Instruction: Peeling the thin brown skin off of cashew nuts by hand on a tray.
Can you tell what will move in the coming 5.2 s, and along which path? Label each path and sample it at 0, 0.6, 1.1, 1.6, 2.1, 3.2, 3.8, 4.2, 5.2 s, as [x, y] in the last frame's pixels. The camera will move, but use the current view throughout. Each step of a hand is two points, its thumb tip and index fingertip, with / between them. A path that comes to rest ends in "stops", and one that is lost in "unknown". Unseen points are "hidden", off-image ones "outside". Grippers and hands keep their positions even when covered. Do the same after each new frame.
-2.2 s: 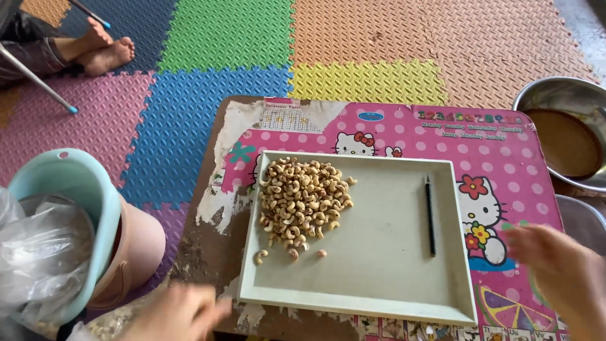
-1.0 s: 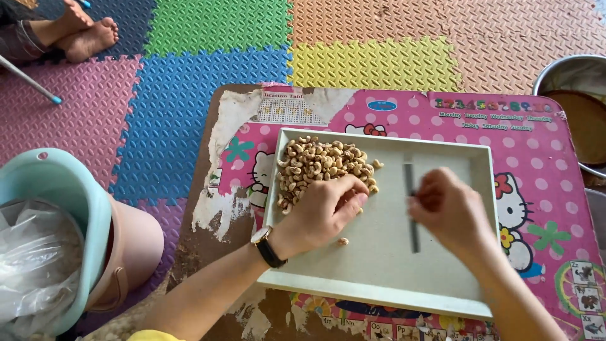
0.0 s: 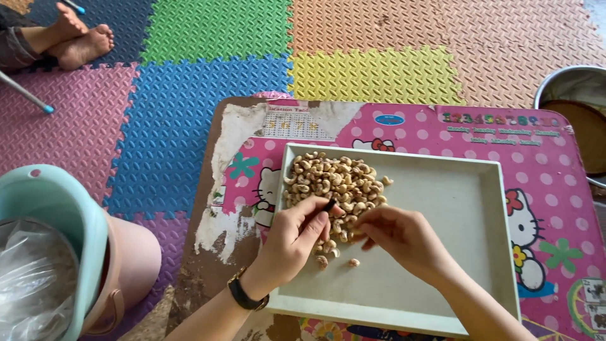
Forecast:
thin black peeling knife: [311, 221] [336, 265] [335, 264] [335, 262] [340, 263] [341, 264] [343, 263] [340, 264] [346, 268]
cashew nut: [358, 230] [388, 251] [391, 254] [389, 254] [390, 249] stops
left hand: [326, 216]/[340, 213] [365, 259]/[381, 238] [367, 265]/[396, 234] [370, 262]/[395, 233] [374, 256]/[397, 232] [376, 269]/[404, 246] [378, 270]/[406, 248] [372, 268]/[402, 245] [383, 263]/[399, 244]
right hand: [364, 232]/[355, 226] [397, 247]/[381, 239] [396, 252]/[387, 245] [396, 254]/[384, 246] [397, 249]/[394, 247] [400, 244]/[392, 245] [400, 245]/[393, 246] [401, 245]/[397, 245] [399, 248]/[390, 245]

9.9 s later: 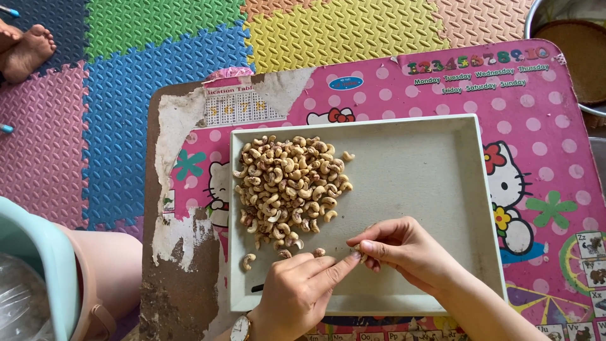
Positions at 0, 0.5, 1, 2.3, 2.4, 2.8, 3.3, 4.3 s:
left hand: [332, 279]/[357, 254] [334, 276]/[358, 255] [329, 276]/[353, 251] [331, 275]/[353, 250] [332, 274]/[353, 249] [339, 268]/[353, 246] [335, 273]/[352, 250] [334, 272]/[353, 249]

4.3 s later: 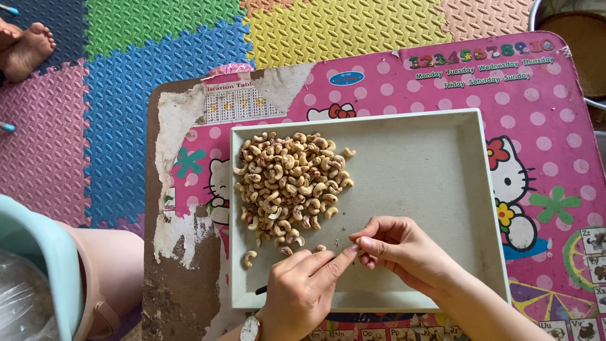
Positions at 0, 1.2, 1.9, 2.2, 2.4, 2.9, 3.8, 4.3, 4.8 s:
thin black peeling knife: [306, 271] [310, 273] [313, 280] [314, 283] [313, 283] [311, 280] stops
cashew nut: [360, 243] [359, 241] [370, 259] [370, 266] stops
left hand: [335, 272]/[354, 249] [340, 265]/[352, 242] [345, 278]/[358, 251] [348, 283]/[359, 260] [348, 286]/[360, 261] [342, 283]/[361, 258] [347, 277]/[359, 253] [344, 278]/[358, 255] [346, 277]/[357, 258]
right hand: [364, 243]/[356, 242] [366, 241]/[359, 239] [375, 272]/[372, 244] [372, 281]/[365, 256] [373, 281]/[365, 258] [373, 280]/[366, 257] [374, 276]/[368, 254] [373, 276]/[364, 253] [372, 276]/[363, 255]

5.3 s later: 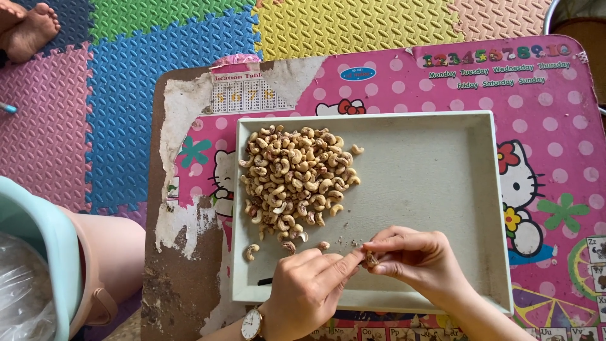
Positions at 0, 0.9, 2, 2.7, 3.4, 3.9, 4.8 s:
left hand: [345, 274]/[361, 253] [353, 271]/[363, 250] [355, 270]/[360, 253] [350, 269]/[358, 250] [346, 263]/[357, 244] [352, 272]/[368, 255] [358, 281]/[372, 264]
right hand: [376, 271]/[369, 249] [377, 269]/[369, 246] [376, 271]/[366, 247] [374, 270]/[366, 247] [372, 271]/[364, 248] [379, 263]/[374, 250] [385, 261]/[383, 251]

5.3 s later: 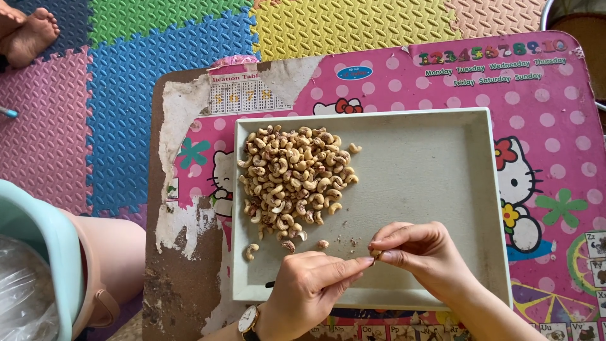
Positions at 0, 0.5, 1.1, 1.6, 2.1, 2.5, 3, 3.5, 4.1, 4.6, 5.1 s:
left hand: [355, 279]/[370, 262] [354, 277]/[369, 260] [346, 275]/[367, 253] [342, 278]/[366, 252] [344, 275]/[365, 252] [354, 268]/[357, 253] [354, 275]/[365, 253] [351, 276]/[366, 256] [345, 272]/[363, 247] stops
right hand: [383, 259]/[381, 249] [382, 258]/[379, 248] [379, 255]/[375, 244] [378, 254]/[372, 243] [379, 259]/[374, 248] [384, 256]/[379, 245] [380, 262]/[371, 250] [380, 260]/[373, 251] [375, 263]/[366, 246] [377, 259]/[371, 250] [377, 257]/[372, 249]

